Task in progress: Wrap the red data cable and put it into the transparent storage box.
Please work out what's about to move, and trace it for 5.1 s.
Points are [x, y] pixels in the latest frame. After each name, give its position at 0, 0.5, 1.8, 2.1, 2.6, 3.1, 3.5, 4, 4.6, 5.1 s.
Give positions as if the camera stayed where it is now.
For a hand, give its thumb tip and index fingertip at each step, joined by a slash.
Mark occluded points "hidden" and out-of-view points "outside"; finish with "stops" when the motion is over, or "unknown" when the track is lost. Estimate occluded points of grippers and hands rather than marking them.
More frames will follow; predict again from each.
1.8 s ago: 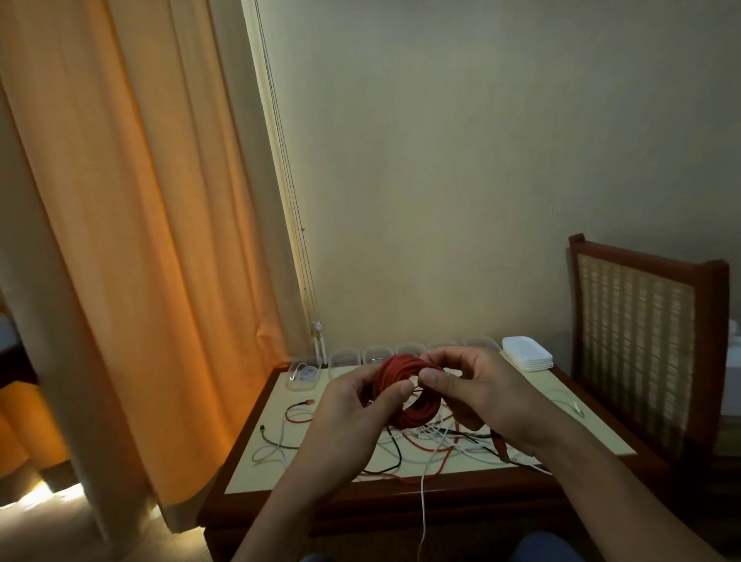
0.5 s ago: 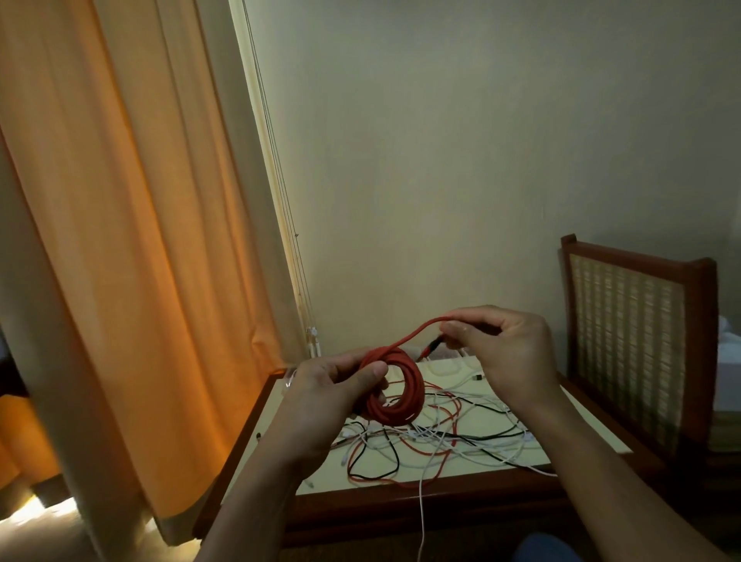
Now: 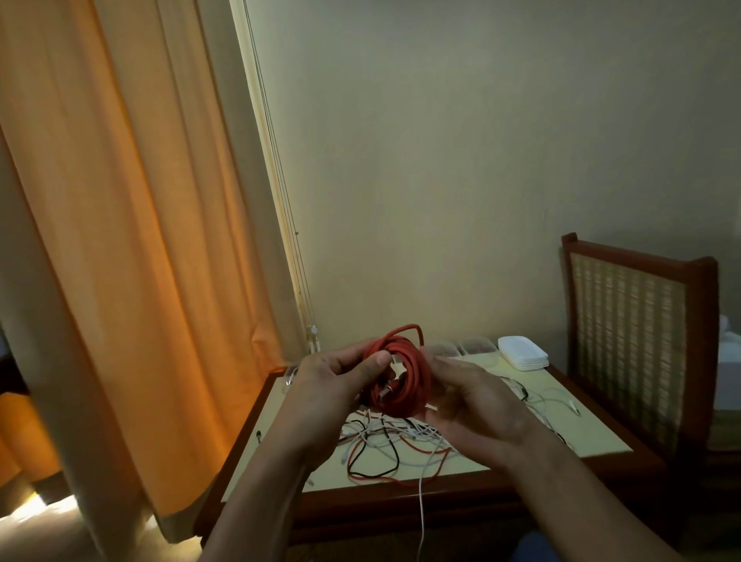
red data cable: [398, 375] [403, 357] [382, 343] [393, 345] [396, 357] [358, 376] [332, 362] [306, 366] [299, 374] [301, 377]
left hand: [384, 356]/[394, 345] [396, 351]/[399, 334] [375, 342]/[377, 332] [389, 343]/[388, 335] [387, 343]/[396, 340] [347, 367]/[357, 357] [323, 356]/[327, 350] [300, 361]/[300, 358] [293, 367]/[295, 368] [293, 367]/[293, 371]
right hand: [419, 358]/[396, 363] [390, 373]/[386, 357] [441, 341]/[429, 337] [437, 344]/[422, 345] [427, 351]/[414, 337] [382, 365]/[383, 356] [347, 344]/[342, 349] [317, 357]/[315, 358] [303, 366]/[308, 368] [309, 368]/[309, 368]

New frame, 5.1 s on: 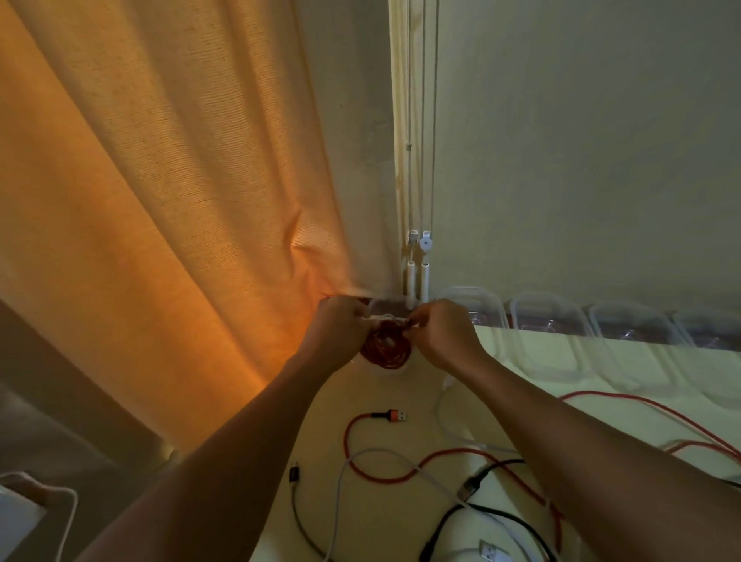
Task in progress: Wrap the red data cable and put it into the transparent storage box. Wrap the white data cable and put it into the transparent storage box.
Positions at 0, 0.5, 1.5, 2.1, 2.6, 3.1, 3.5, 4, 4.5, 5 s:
left hand: [373, 321]/[371, 330] [370, 337]/[372, 336] [376, 332]/[363, 337] [370, 337]/[360, 340] [372, 348]/[356, 336] [370, 353]/[359, 356] [370, 347]/[357, 323] [377, 349]/[366, 348] [370, 337]/[363, 320] [372, 355]/[371, 342]
right hand: [406, 329]/[404, 324] [403, 339]/[399, 330] [402, 344]/[400, 336] [399, 342]/[398, 328] [393, 345]/[395, 334] [383, 344]/[399, 337] [400, 349]/[397, 338] [401, 337]/[399, 334] [408, 337]/[403, 330] [424, 350]/[420, 321]

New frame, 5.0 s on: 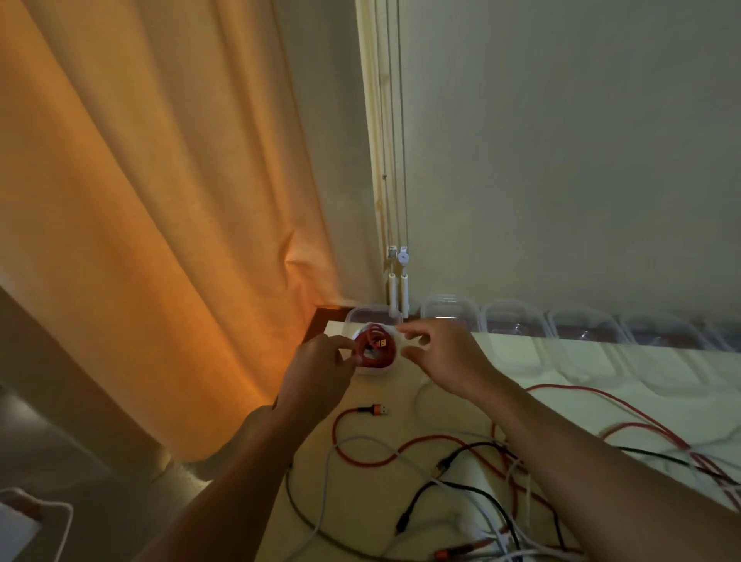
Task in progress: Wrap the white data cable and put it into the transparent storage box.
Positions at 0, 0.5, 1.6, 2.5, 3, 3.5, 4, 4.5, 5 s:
white data cable: [384, 445] [398, 429] [668, 242] outside hidden hidden hidden hidden hidden
left hand: [356, 354]/[356, 343] [358, 436]/[364, 450] [530, 380]/[545, 438] outside unknown
right hand: [400, 348]/[397, 324] [445, 462]/[437, 431] outside unknown

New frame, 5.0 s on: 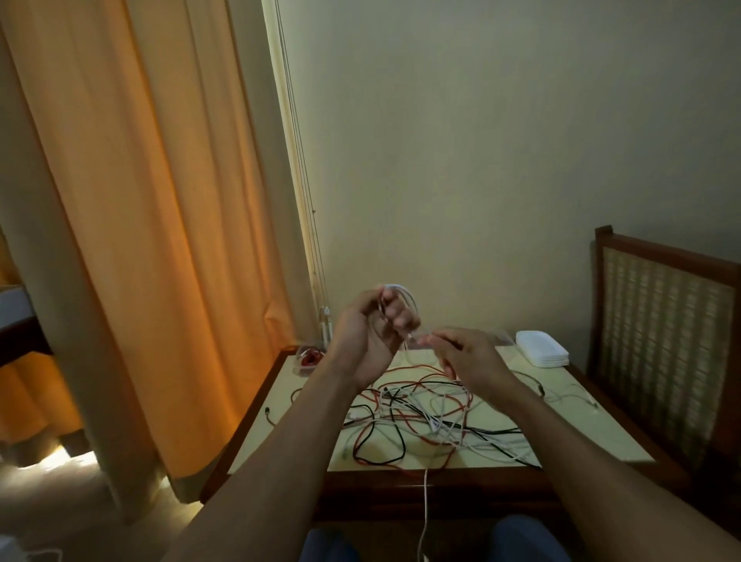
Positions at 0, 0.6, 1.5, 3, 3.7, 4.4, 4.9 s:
white data cable: [401, 304] [373, 319] [370, 187] [384, 246] [392, 260] [411, 310] [397, 293]
left hand: [387, 289]/[393, 299] [339, 319]/[340, 324] [322, 238]/[325, 251] [380, 227]/[398, 222] [409, 279]/[416, 276] [400, 307]/[426, 327] [385, 286]/[425, 280]
right hand: [430, 337]/[419, 345] [450, 328]/[448, 336] [433, 203]/[437, 212] [393, 268]/[387, 281] [434, 303]/[430, 302] [430, 274]/[429, 266] [432, 339]/[421, 347]

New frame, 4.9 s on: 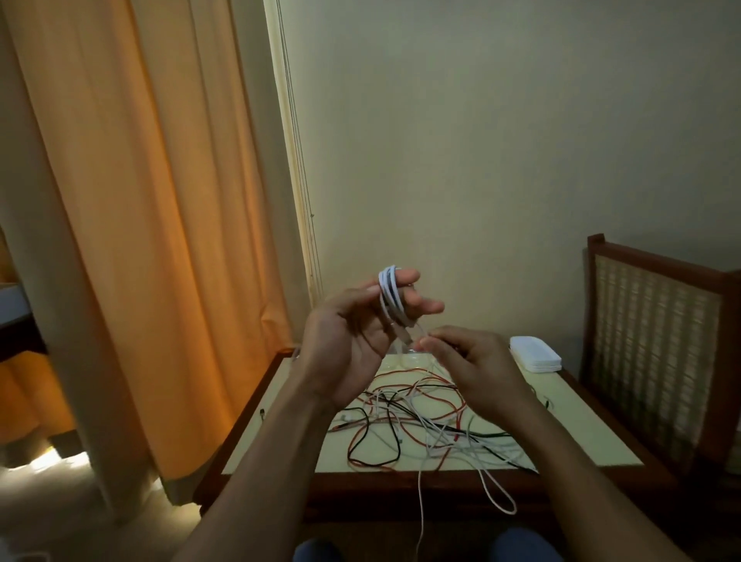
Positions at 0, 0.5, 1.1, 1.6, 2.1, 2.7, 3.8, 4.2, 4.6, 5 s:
white data cable: [391, 294] [387, 317] [437, 416] [390, 381] [373, 357] [433, 436] [384, 369] [434, 408] [435, 452] [372, 372]
left hand: [380, 287]/[418, 281] [381, 315]/[409, 304] [417, 410]/[455, 429] [374, 383]/[422, 369] [347, 359]/[378, 335] [393, 381]/[451, 431] [362, 364]/[395, 347] [411, 390]/[455, 404] [402, 403]/[454, 465] [348, 378]/[391, 337]
right hand: [425, 340]/[414, 348] [438, 395]/[429, 381] [447, 383]/[446, 366] [440, 397]/[430, 368] [443, 425]/[433, 403] [472, 401]/[473, 379] [444, 430]/[434, 411] [467, 425]/[459, 416] [475, 394]/[464, 376] [423, 432]/[408, 422]

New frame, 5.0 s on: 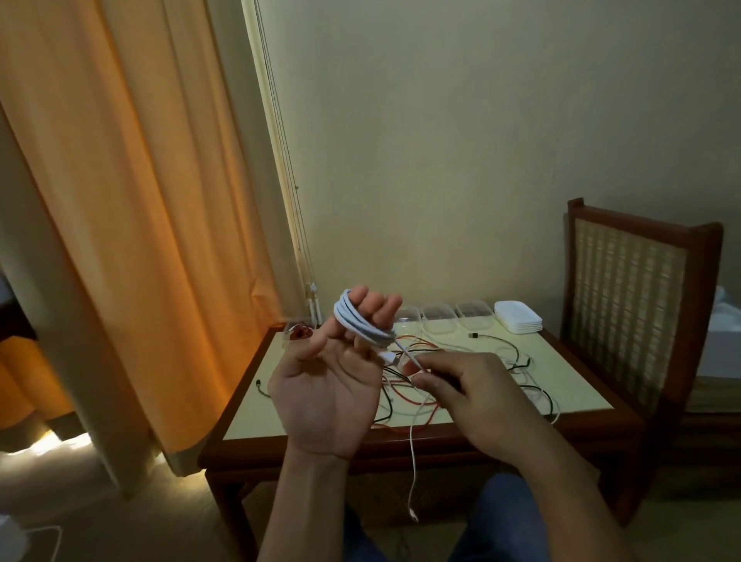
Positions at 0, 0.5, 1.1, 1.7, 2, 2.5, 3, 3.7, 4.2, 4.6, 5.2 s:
white data cable: [361, 321] [418, 346] [419, 373] [436, 348] [440, 344] [441, 339] [456, 346] [387, 332] [412, 362] [428, 388] [421, 371]
left hand: [339, 325]/[378, 287] [427, 375]/[440, 347] [425, 401]/[437, 400] [445, 360]/[461, 353] [451, 355]/[466, 344] [451, 347]/[459, 333] [446, 356]/[444, 333] [373, 322]/[382, 308] [394, 348]/[404, 341] [411, 373]/[424, 369] [402, 359]/[410, 348]
right hand: [410, 374]/[396, 366] [447, 369]/[441, 361] [444, 370]/[421, 347] [458, 342]/[443, 321] [459, 336]/[448, 317] [462, 330]/[452, 311] [473, 332]/[465, 314] [438, 369]/[428, 357] [473, 339]/[472, 325] [482, 332]/[477, 322] [448, 349]/[425, 353]

